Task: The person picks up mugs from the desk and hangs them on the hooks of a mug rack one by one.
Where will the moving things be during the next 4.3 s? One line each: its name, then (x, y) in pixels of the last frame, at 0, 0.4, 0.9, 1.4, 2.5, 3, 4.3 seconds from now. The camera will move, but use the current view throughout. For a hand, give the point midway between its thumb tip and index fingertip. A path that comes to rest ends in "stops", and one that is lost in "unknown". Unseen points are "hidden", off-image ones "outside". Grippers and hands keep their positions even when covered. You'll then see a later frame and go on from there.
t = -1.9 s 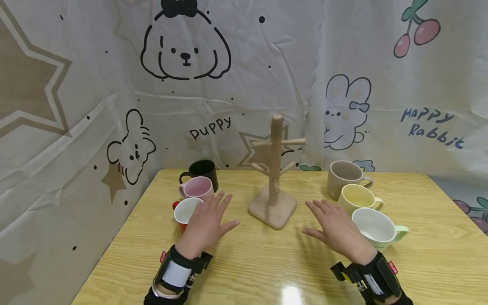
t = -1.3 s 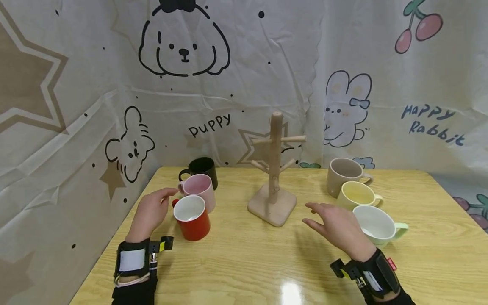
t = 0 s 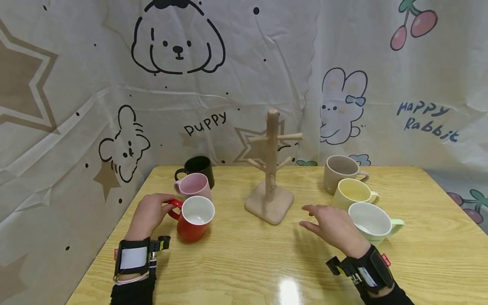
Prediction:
red mug with white inside: (195, 219) (197, 221) (203, 219) (204, 218) (230, 217) (250, 221) (277, 224)
left hand: (175, 201) (177, 206) (187, 206) (189, 205) (211, 203) (228, 205) (249, 209)

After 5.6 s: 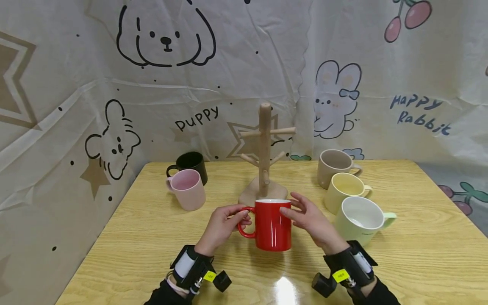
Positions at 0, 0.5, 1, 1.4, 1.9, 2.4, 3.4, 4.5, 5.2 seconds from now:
red mug with white inside: (272, 225) (273, 225) (274, 226) (279, 218) (286, 203) (282, 201) (273, 198) (268, 196) (266, 197)
left hand: (245, 209) (246, 210) (247, 209) (224, 193) (225, 207) (229, 212) (232, 214) stops
right hand: (280, 197) (264, 211) (265, 210) (271, 204) (281, 192) (278, 190) (272, 191) (268, 191) (277, 192)

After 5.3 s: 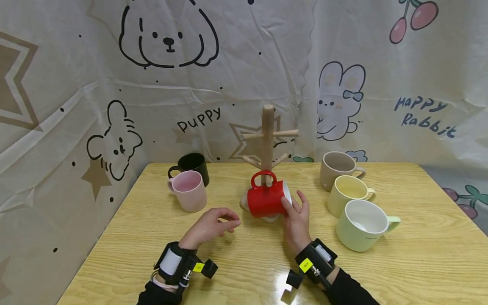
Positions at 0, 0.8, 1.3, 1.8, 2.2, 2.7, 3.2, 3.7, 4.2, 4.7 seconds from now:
left hand: (235, 218) (234, 218) (227, 219) (224, 223) (225, 224) (225, 226) stops
right hand: (285, 191) (312, 177) (288, 182) (288, 141) (268, 114) (258, 119) (258, 120) (264, 118) (271, 117) (268, 118)

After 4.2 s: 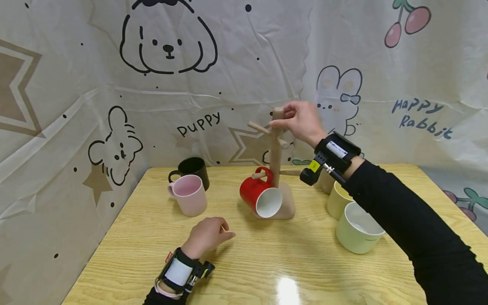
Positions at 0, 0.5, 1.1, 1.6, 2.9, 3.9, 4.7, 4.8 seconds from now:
right hand: (270, 121) (267, 122) (265, 121) (260, 116) (313, 186) (297, 211) (298, 220) (299, 219)

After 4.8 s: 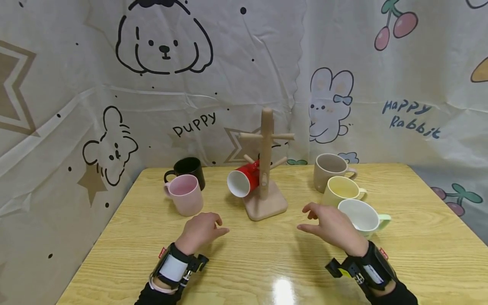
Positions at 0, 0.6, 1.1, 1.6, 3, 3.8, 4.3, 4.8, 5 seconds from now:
pink mug: (185, 195) (185, 195) (185, 195) (185, 195) (185, 195) (193, 198) (199, 207) (224, 217) (235, 219)
left hand: (221, 227) (220, 227) (221, 227) (216, 218) (165, 185) (171, 191) (177, 193) (199, 200) (210, 201)
right hand: (294, 217) (295, 219) (294, 220) (293, 221) (292, 227) stops

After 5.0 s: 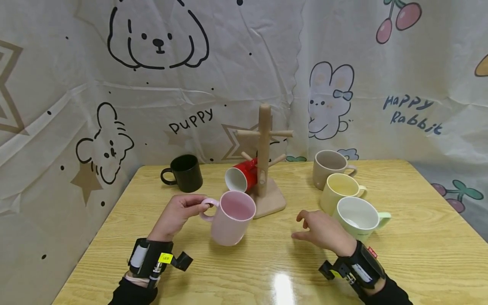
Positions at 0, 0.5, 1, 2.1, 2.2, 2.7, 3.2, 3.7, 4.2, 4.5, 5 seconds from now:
pink mug: (233, 218) (253, 219) (270, 223) (272, 227) (271, 228) (273, 229) (281, 218) (280, 204) (279, 202) (274, 200) (268, 198)
left hand: (207, 200) (227, 202) (243, 206) (244, 209) (244, 209) (247, 211) (232, 202) (231, 207) (233, 209) (235, 212) (236, 214)
right hand: (289, 227) (290, 226) (290, 225) (274, 205) (270, 208) (267, 217) (276, 207) (276, 193) (274, 192) (272, 192) (265, 191)

